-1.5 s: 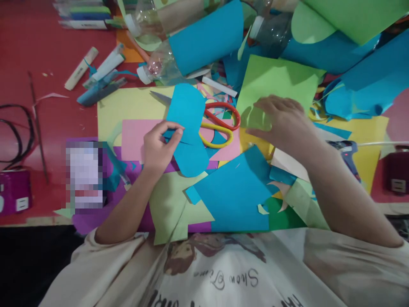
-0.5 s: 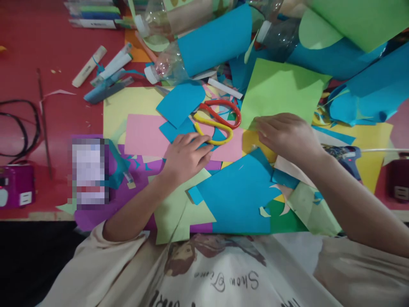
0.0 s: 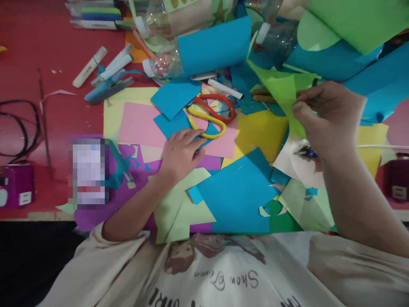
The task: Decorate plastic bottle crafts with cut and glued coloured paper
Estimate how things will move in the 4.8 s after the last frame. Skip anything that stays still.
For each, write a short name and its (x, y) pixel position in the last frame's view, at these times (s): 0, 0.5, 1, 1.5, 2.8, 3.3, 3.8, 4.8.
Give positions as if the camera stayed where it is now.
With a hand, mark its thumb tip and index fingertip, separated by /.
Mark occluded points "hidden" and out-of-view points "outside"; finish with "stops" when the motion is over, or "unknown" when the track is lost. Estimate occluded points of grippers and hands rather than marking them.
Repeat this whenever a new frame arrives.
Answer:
light green paper sheet: (284, 92) (244, 128) (246, 129) (243, 132) (197, 139) (215, 168) (236, 189) (236, 189)
blue arch-shaped paper cutout: (174, 97) (174, 97) (174, 97) (174, 97) (174, 97) (174, 97) (174, 97) (223, 141)
red and yellow handled scissors: (208, 114) (200, 106) stops
dark blue hot glue gun: (308, 153) (308, 153) (323, 156) (320, 155) (339, 145) (347, 150) stops
pale cream paper sheet: (297, 162) (297, 162) (297, 162) (291, 166) (300, 152) (312, 148) stops
left hand: (203, 146)/(206, 142) (212, 154)/(223, 138) (216, 157)/(223, 149) (209, 154)/(214, 154) (171, 168)/(179, 171) (223, 208)/(227, 207) (185, 134)/(187, 122) (232, 181)/(236, 169)
right hand: (293, 106)/(289, 109) (246, 165)/(237, 164) (293, 172)/(338, 151) (291, 171)/(325, 149) (306, 161)/(363, 136) (249, 181)/(237, 170) (270, 165)/(270, 155) (254, 173)/(245, 171)

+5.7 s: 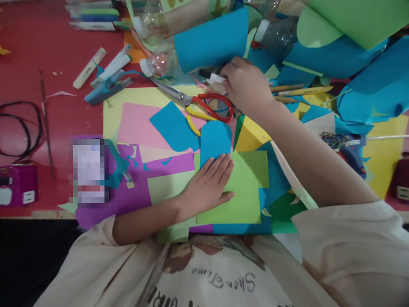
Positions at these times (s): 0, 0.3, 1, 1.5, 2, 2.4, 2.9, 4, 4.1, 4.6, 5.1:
white marker pen: (219, 79) (268, 90) (271, 126) (278, 131) (288, 137) (279, 150) (269, 151) (319, 144) (304, 139) (307, 142) (260, 165)
black marker cap: hidden (262, 50) (256, 116) (265, 95) (279, 132) (279, 132) (279, 132) (279, 132) (279, 132) (273, 126) (219, 162)
left hand: (232, 191)/(232, 162) (224, 182)/(225, 156) (224, 183)/(227, 158) (223, 183)/(225, 157) (225, 184)/(225, 158) (224, 184)/(225, 159) (224, 184)/(225, 158) (223, 184)/(226, 159) (224, 184)/(226, 158) (224, 180)/(225, 156) (218, 164)/(218, 159)
right hand: (223, 79)/(222, 79) (261, 93)/(255, 89) (254, 117)/(255, 128) (264, 93)/(270, 111) (279, 126)/(282, 96) (253, 136)/(245, 147) (234, 145)/(247, 154) (284, 121)/(280, 122) (278, 123)/(283, 123) (264, 129)/(276, 124) (237, 155)/(228, 155)

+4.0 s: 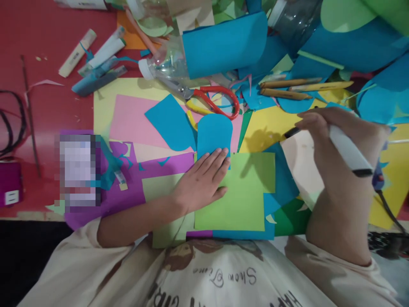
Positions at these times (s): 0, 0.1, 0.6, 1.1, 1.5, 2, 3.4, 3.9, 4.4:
light green paper sheet: (236, 192) (236, 192) (236, 192) (236, 192) (236, 192) (236, 192) (236, 192) (231, 198) (254, 189)
blue arch-shaped paper cutout: (214, 137) (214, 137) (214, 137) (214, 137) (214, 137) (214, 137) (214, 137) (207, 135) (203, 120)
white marker pen: (345, 148) (322, 141) (330, 146) (272, 170) (271, 155) (257, 156) (157, 123) stops
black marker cap: (292, 132) (292, 132) (285, 125) (222, 164) (217, 157) (216, 155) (128, 123) stops
left hand: (225, 187)/(228, 159) (225, 187)/(228, 159) (227, 184)/(228, 157) (221, 167)/(220, 161) (218, 161)/(216, 155) (216, 160)/(217, 151) (126, 104)/(127, 89) (207, 157)/(218, 140) (208, 158)/(214, 142)
right hand: (300, 120)/(292, 121) (291, 122)/(294, 122) (275, 128)/(288, 123) (245, 159)/(232, 157) (251, 144)/(253, 153) (241, 156)/(246, 157) (238, 159)/(238, 155) (245, 158)/(239, 161) (293, 162)/(279, 164)

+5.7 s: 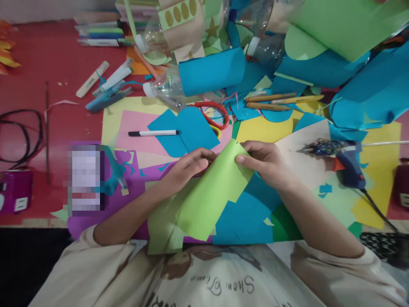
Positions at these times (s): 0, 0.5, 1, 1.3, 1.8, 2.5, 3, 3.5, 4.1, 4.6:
light green paper sheet: (214, 190) (226, 198) (221, 194) (221, 194) (223, 194) (225, 195) (223, 194) (222, 190) (219, 184) (220, 176)
left hand: (210, 161)/(217, 162) (231, 176)/(228, 162) (220, 157)/(205, 161) (216, 154)/(203, 164) (209, 150)/(198, 165) (209, 152)/(209, 156) (208, 153)/(214, 152) (210, 153)/(205, 133) (212, 155)/(204, 131) (212, 156)/(205, 128)
right hand: (233, 159)/(237, 163) (215, 170)/(220, 153) (221, 159)/(228, 158) (221, 157)/(232, 161) (223, 153)/(234, 160) (223, 152)/(232, 160) (225, 152)/(232, 162) (229, 149)/(236, 160) (231, 144)/(240, 155) (236, 140)/(243, 151)

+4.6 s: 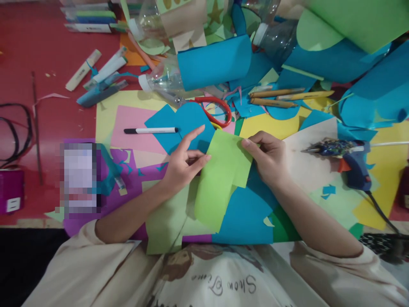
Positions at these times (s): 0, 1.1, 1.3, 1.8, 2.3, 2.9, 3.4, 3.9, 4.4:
light green paper sheet: (222, 177) (227, 168) (229, 166) (236, 155) (237, 150) (216, 178) (215, 175) (225, 154) (231, 107)
left hand: (213, 156)/(206, 126) (215, 162)/(206, 128) (215, 163)/(208, 129) (213, 162)/(209, 129) (210, 160)/(209, 132) (202, 161)/(214, 144) (198, 157)/(197, 163) (184, 138)/(181, 145) (180, 127)/(178, 133)
right hand: (239, 139)/(246, 151) (253, 133)/(256, 146) (257, 131)/(261, 145) (269, 127)/(271, 143) (276, 125)/(276, 142) (231, 156)/(224, 154) (227, 156)/(221, 159) (262, 127)/(261, 134) (287, 111)/(256, 124)

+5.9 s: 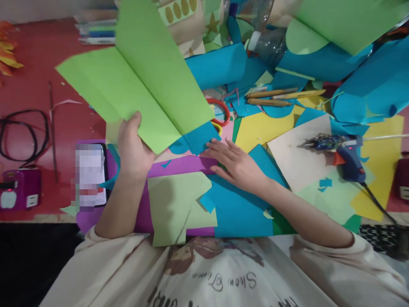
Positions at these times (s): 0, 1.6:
right hand: (211, 167)/(202, 156) (236, 119)/(219, 100)

